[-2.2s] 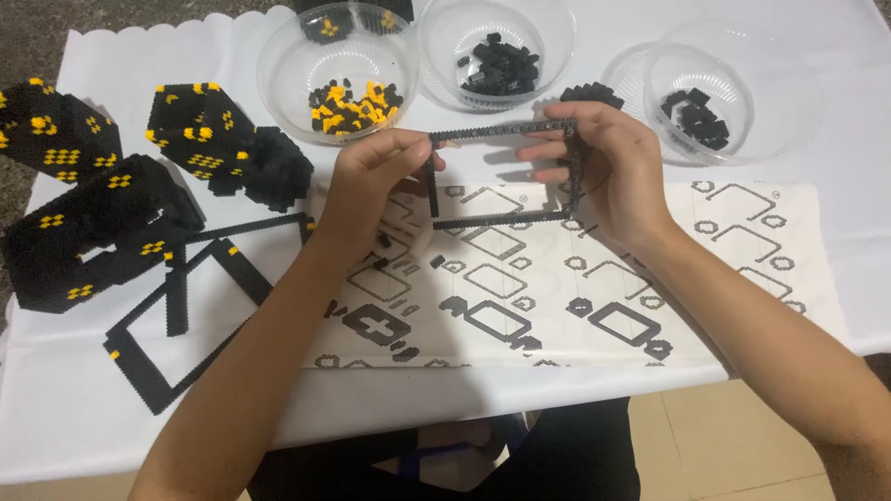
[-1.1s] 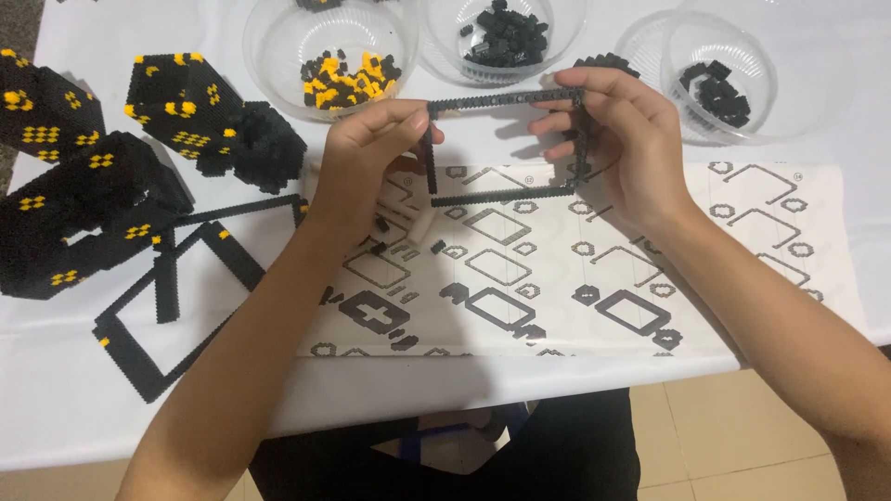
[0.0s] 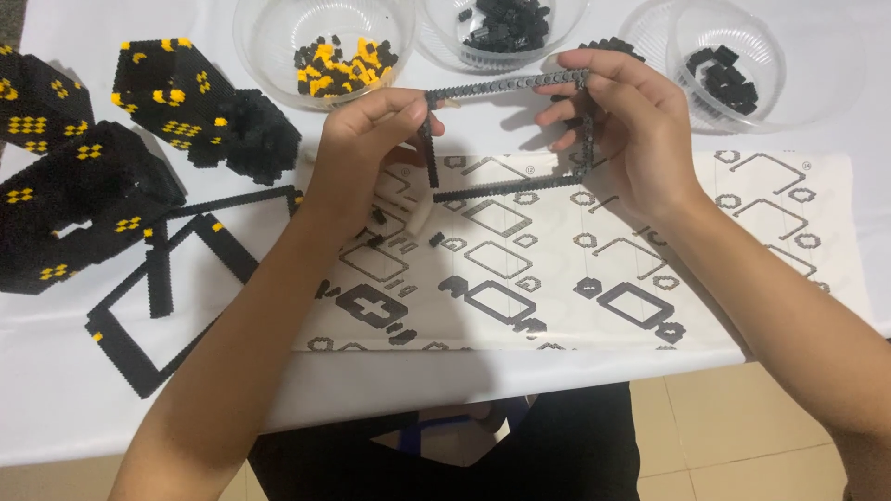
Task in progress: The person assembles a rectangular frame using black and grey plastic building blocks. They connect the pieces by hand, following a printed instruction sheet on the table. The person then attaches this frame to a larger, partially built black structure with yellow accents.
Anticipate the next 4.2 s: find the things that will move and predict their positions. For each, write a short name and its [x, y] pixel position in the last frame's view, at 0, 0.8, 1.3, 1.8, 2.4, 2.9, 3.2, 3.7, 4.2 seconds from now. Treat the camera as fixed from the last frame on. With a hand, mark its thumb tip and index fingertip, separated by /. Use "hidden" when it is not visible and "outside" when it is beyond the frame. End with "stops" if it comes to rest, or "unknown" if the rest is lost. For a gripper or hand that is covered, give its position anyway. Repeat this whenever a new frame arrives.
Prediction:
right hand: [591, 83]/[560, 66] [591, 85]/[562, 68] [571, 155]/[554, 173] [531, 235]/[514, 255] [536, 239]/[511, 249] [539, 239]/[518, 253] [538, 240]/[519, 258] stops

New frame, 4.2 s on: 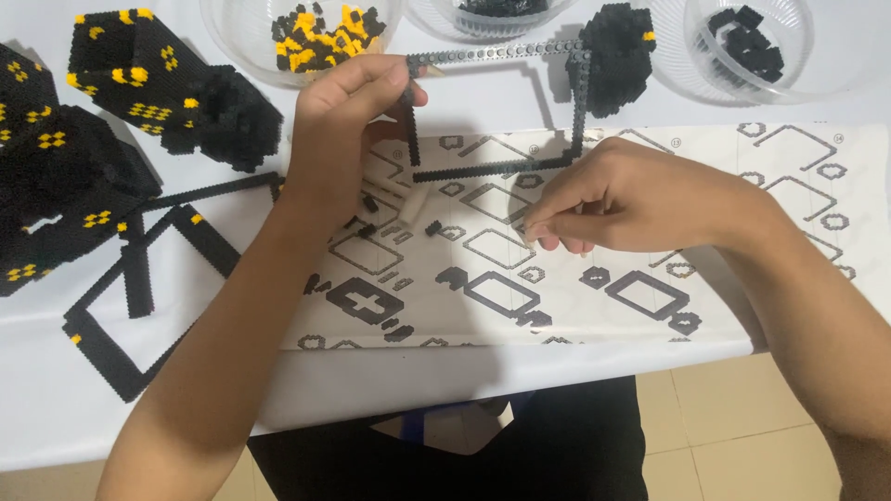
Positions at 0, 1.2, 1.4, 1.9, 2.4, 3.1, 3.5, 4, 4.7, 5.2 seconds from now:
black L-shaped brick strip (frame half): [523, 167] [524, 167] [521, 168] [511, 169] [511, 169] [513, 169] [513, 169] [512, 170] [515, 169] [506, 174]
right hand: [545, 229]/[528, 250] [547, 231]/[525, 248] [536, 220]/[512, 236] [516, 215]/[493, 221] [519, 214]/[493, 222] [520, 217]/[493, 222] [521, 220]/[496, 225] [524, 218]/[498, 229] [526, 220]/[503, 232] [520, 220]/[494, 222]

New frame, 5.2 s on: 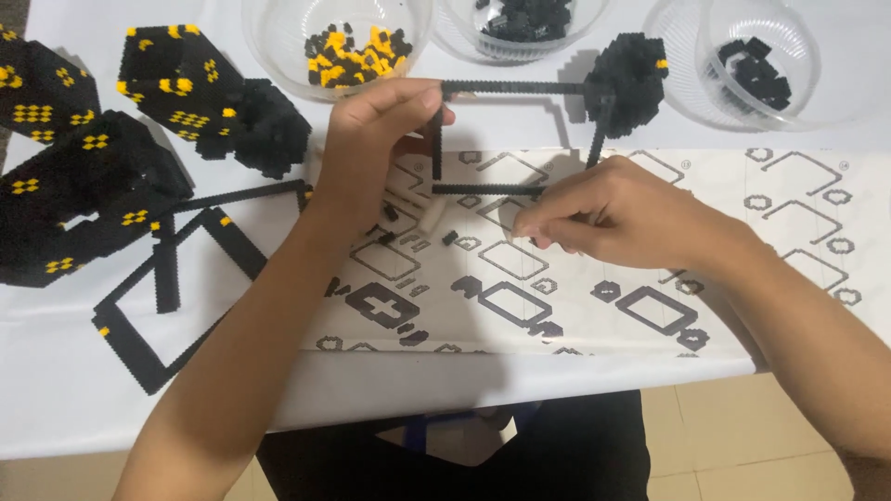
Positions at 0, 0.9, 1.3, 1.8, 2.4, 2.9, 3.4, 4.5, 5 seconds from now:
black L-shaped brick strip (frame half): [494, 88] [488, 69] [489, 65] [481, 106] [461, 182] [374, 300] [369, 307] [340, 290] [316, 193]
black L-shaped brick strip (frame half): [523, 189] [538, 181] [539, 177] [537, 207] [491, 270] [479, 293] [468, 300] [499, 303] [497, 314]
left hand: [433, 97]/[449, 111] [418, 78]/[436, 95] [411, 76]/[434, 96] [393, 64]/[433, 86] [482, 149]/[493, 139] [482, 190]/[500, 162] [477, 196]/[493, 166] [458, 196]/[471, 173] [383, 161]/[397, 150]
right hand: [536, 234]/[510, 234] [641, 60]/[646, 18] [607, 89]/[576, 92] [592, 105]/[559, 110] [521, 186]/[491, 193] [510, 204]/[482, 216] [497, 204]/[470, 218] [528, 226]/[516, 203] [447, 69]/[466, 83]

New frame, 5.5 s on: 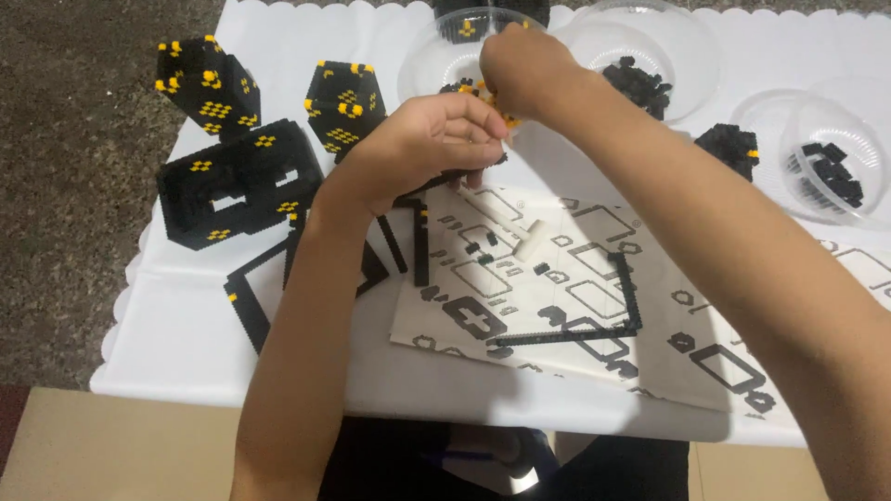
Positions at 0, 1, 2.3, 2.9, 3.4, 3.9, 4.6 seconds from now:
black L-shaped brick strip (frame half): [443, 180] [587, 244] [562, 246] [554, 244] [602, 249] stops
left hand: [498, 151]/[501, 144] [570, 251]/[597, 236] [568, 272]/[598, 227] [584, 224]/[595, 202] [589, 243]/[603, 219] [591, 251]/[605, 224] [596, 252]/[603, 229]
right hand: [519, 93]/[515, 98] [634, 258]/[605, 232] [636, 253]/[621, 246] [635, 248]/[623, 246] [634, 253]/[618, 247] [632, 256]/[619, 249] [630, 260]/[612, 249]

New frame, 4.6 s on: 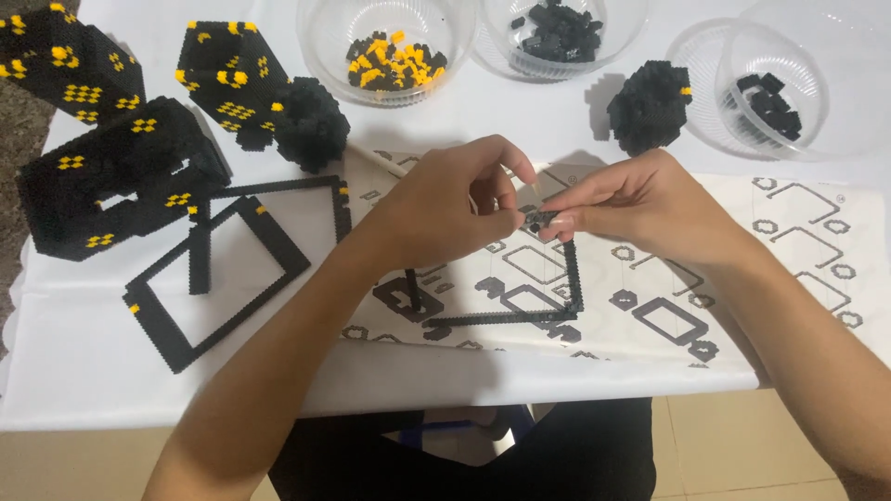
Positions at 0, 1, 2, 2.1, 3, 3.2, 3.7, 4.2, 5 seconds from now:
black L-shaped brick strip (frame half): [529, 218] [409, 292] [503, 200] [503, 197] [504, 179] [486, 193] [490, 196] [489, 199] [464, 229]
tiny black brick: [544, 218] [548, 220] hidden hidden [561, 183] [564, 188] [567, 189] [567, 191] hidden
left hand: [518, 218]/[523, 191] [539, 224]/[531, 191] [528, 211]/[535, 201] [527, 208]/[535, 196] [543, 187]/[545, 169] [549, 190]/[546, 167] [555, 192]/[546, 169] [548, 192]/[546, 171] [436, 164]/[453, 154]
right hand: [556, 223]/[538, 212] [549, 226]/[535, 219] [545, 215]/[532, 215] [553, 210]/[539, 207] [570, 191]/[572, 163] [571, 191]/[580, 170] [576, 194]/[585, 170] [579, 197]/[583, 171] [541, 204]/[535, 190]

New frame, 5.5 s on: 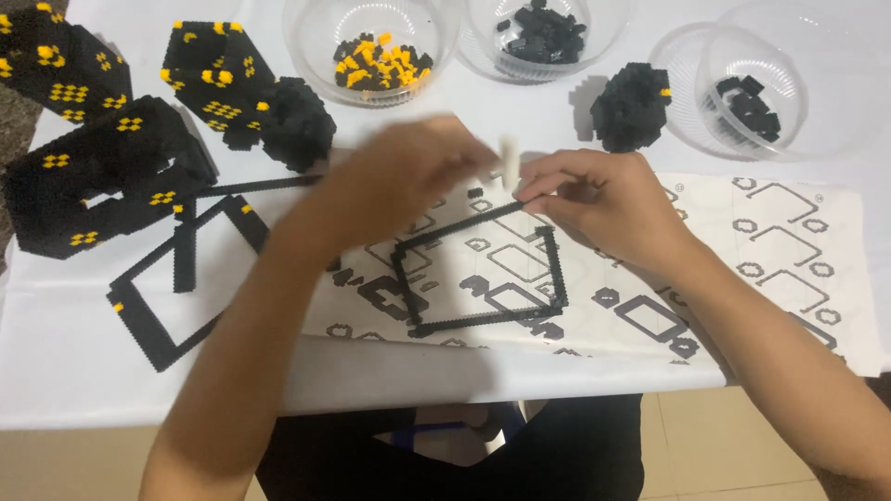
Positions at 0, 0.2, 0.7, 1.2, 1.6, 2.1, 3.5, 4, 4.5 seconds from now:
black L-shaped brick strip (frame half): [445, 231] [481, 219] [442, 233] [442, 232] [448, 228] [522, 212] [383, 298] stops
black L-shaped brick strip (frame half): [512, 316] [512, 316] [512, 316] [512, 316] [512, 316] [512, 316] [491, 306] stops
white plastic brick separator tool: [507, 164] [533, 190] [498, 207] [492, 203] hidden hidden hidden hidden hidden
left hand: [475, 164]/[488, 172] [499, 193]/[512, 194] [477, 202]/[488, 212] [469, 195]/[482, 201] [430, 167]/[451, 137] [514, 216]/[527, 196] [518, 215]/[524, 208] stops
right hand: [539, 209]/[519, 194] [530, 207]/[513, 179] [532, 207]/[514, 180] [533, 205]/[517, 183] [548, 224]/[535, 218] [556, 235]/[544, 221] [539, 231]/[531, 179] stops

